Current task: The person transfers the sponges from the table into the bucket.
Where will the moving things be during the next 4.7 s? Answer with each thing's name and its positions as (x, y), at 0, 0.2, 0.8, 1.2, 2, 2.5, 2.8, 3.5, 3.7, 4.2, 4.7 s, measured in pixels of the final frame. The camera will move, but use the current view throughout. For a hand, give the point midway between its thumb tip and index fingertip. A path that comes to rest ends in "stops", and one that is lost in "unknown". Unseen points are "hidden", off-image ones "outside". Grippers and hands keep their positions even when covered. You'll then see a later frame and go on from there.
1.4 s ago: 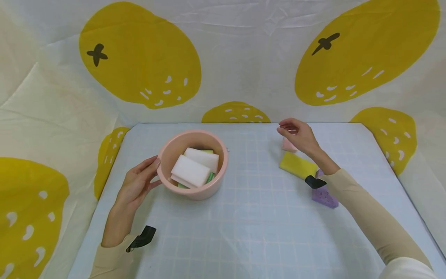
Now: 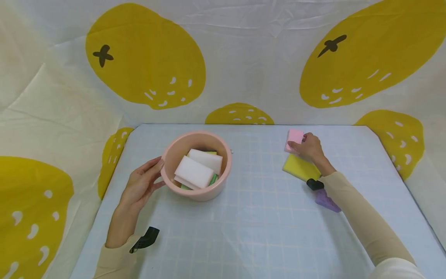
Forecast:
pink sponge: (294, 142) (294, 141) (292, 139) (294, 138) (292, 134) (283, 131) (275, 130) (258, 129) (251, 129) (230, 135) (206, 152)
right hand: (298, 141) (298, 140) (299, 137) (301, 136) (298, 132) (288, 129) (280, 128) (264, 126) (256, 126) (234, 131) (207, 147)

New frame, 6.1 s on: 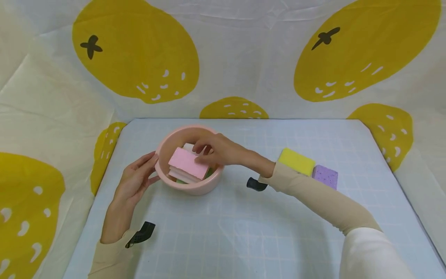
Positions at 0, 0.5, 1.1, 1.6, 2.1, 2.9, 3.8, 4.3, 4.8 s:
yellow sponge: (296, 162) (296, 162) (296, 162) (296, 162) (296, 162) (296, 162) (293, 161) (286, 153) (277, 145)
right hand: (193, 158) (207, 147) (232, 142) (257, 139) (276, 141) (294, 151) (292, 150) (288, 142) (279, 133)

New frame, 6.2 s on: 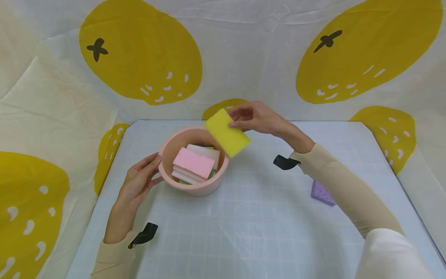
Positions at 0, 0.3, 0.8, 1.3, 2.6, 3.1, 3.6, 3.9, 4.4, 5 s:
yellow sponge: (227, 133) (216, 136) (203, 144) stops
purple sponge: (323, 192) (323, 192) (323, 192) (323, 192) (323, 192) (323, 192) (323, 192) (323, 192) (323, 192) (329, 185)
right hand: (228, 122) (217, 125) (200, 133) (198, 137) (254, 134) (275, 137) (296, 148) (309, 154) (327, 166) (336, 179)

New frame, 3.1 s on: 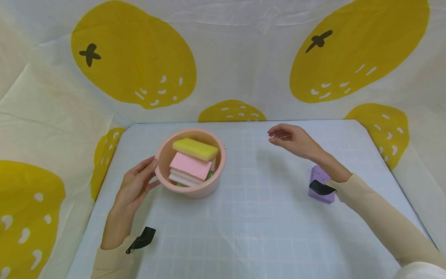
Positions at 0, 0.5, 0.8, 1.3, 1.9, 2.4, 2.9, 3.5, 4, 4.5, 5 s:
purple sponge: (322, 184) (322, 184) (322, 184) (322, 184) (322, 184) (318, 183) (309, 172) (292, 161) (277, 152) (256, 146) (228, 146)
right hand: (270, 138) (291, 148) (304, 154) (322, 165) (332, 177) (327, 170) (320, 158) (303, 146) (286, 137) (263, 131) (232, 129)

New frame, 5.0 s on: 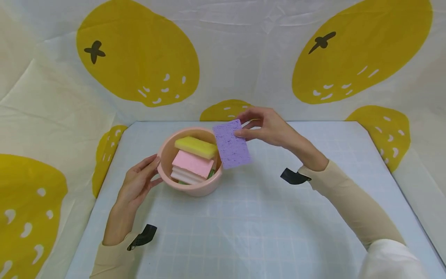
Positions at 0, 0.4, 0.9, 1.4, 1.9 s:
purple sponge: (232, 144) (213, 147) (192, 158) (185, 162) (186, 161)
right hand: (235, 128) (214, 131) (191, 142) (176, 150) (191, 144)

